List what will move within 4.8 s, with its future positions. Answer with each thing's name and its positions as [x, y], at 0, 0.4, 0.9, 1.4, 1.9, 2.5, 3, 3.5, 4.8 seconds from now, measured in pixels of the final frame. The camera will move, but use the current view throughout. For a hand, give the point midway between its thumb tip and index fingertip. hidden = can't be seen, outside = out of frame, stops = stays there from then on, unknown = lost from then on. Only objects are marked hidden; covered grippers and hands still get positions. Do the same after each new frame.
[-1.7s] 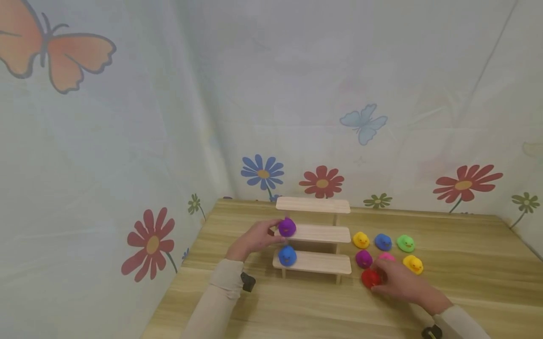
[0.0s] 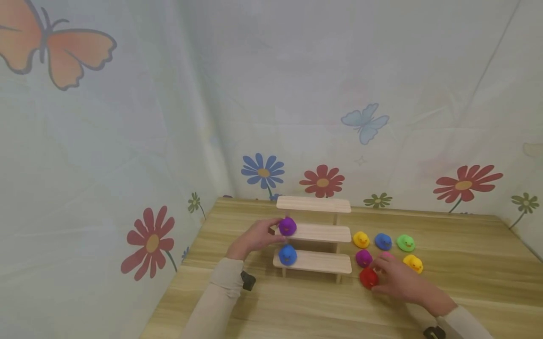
right hand: [362, 277] [355, 270] [340, 258] [323, 248] [302, 233] [285, 225] [281, 225] [280, 225] [285, 227]

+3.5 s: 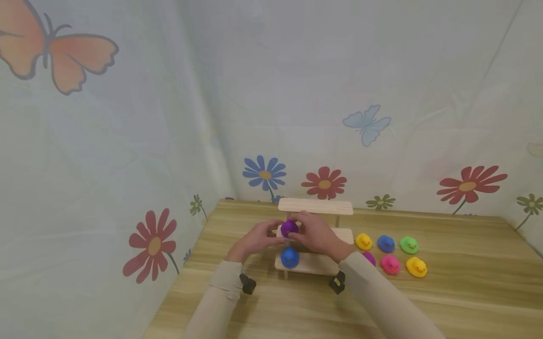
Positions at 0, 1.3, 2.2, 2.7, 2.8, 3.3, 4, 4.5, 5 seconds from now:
purple toy duck: [289, 229] [296, 230] [344, 234] [371, 244] [374, 246] [391, 264] [398, 278] [399, 284] [399, 286]
right hand: [282, 228] [287, 229] [335, 233] [363, 243] [367, 246] [382, 261] [389, 275] [390, 283] [390, 285]

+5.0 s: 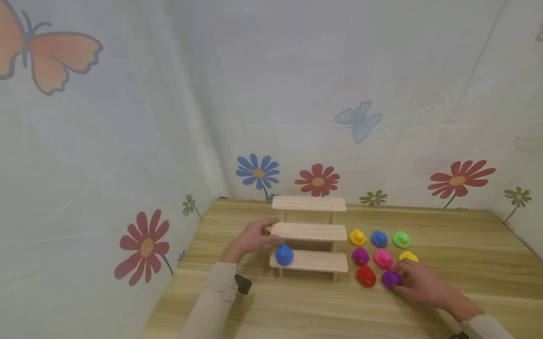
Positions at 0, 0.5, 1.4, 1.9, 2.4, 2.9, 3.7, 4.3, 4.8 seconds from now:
right hand: [383, 279] [383, 280] [383, 277] [364, 274] [342, 276] [318, 273] [283, 257] [279, 256] [277, 255]

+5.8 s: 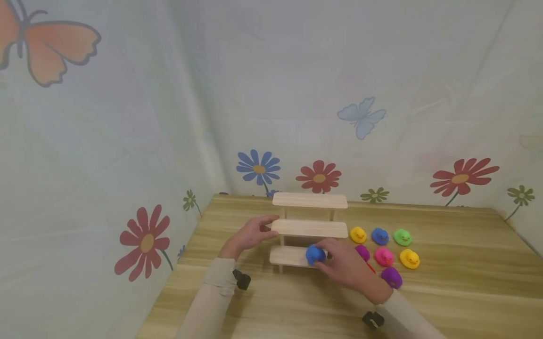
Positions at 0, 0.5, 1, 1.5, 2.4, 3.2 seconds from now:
blue toy duck: [315, 254] [350, 251] [383, 256] [406, 262] [419, 279] [416, 281]
right hand: [307, 255] [342, 252] [374, 257] [398, 262] [411, 278] [409, 282]

